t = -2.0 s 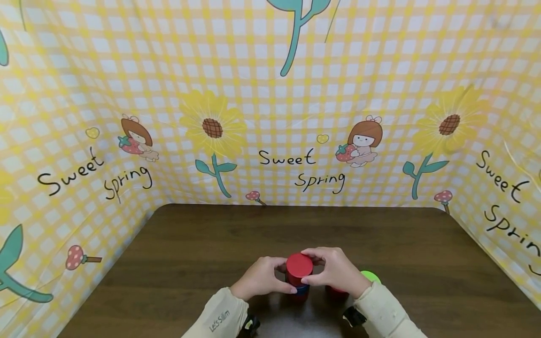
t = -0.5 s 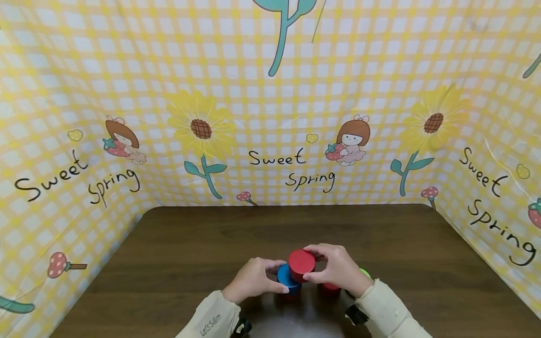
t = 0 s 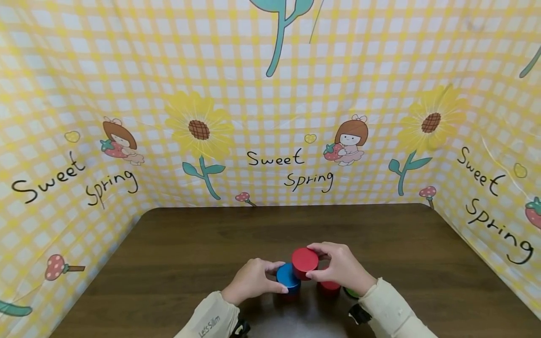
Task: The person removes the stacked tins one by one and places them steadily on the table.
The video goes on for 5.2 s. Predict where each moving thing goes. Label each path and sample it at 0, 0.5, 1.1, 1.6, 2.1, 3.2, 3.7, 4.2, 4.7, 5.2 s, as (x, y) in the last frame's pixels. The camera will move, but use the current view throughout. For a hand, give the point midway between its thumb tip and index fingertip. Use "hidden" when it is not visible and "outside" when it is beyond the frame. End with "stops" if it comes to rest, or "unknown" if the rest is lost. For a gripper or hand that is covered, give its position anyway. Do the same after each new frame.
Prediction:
red round tin: (305, 263) (315, 264) (324, 264) (332, 265) (341, 265) (364, 267) (374, 268) (381, 269) (386, 268) (386, 268)
right hand: (296, 259) (306, 260) (315, 260) (322, 262) (332, 262) (356, 264) (365, 265) (372, 267) (376, 266) (376, 266)

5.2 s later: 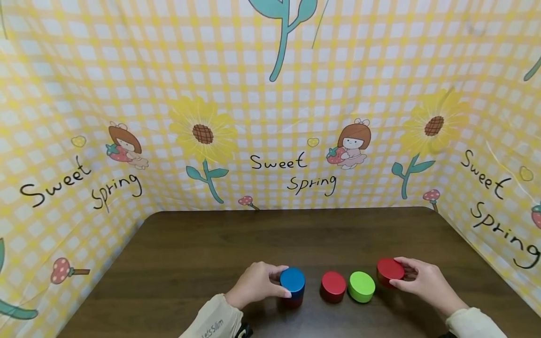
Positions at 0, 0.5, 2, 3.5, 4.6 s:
right hand: (380, 270) (378, 275) (383, 280) (332, 270) (287, 276)

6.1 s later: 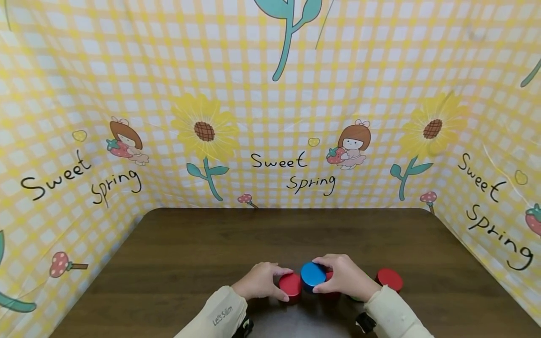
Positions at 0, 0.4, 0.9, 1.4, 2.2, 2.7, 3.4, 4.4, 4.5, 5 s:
blue round tin: (313, 277) (315, 277) (325, 274) (329, 275) (343, 271) (356, 270) (373, 269) (398, 270) (401, 270) (412, 272)
right hand: (301, 273) (304, 273) (313, 271) (317, 273) (331, 269) (343, 268) (361, 265) (386, 265) (389, 265) (401, 268)

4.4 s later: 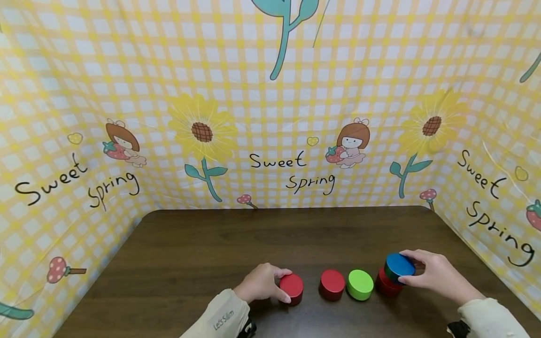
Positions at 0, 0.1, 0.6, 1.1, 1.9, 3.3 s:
blue round tin: (399, 269) (402, 268) (413, 270) (422, 274) (424, 278) (417, 278)
right hand: (387, 264) (390, 264) (402, 267) (411, 270) (411, 273) (405, 272)

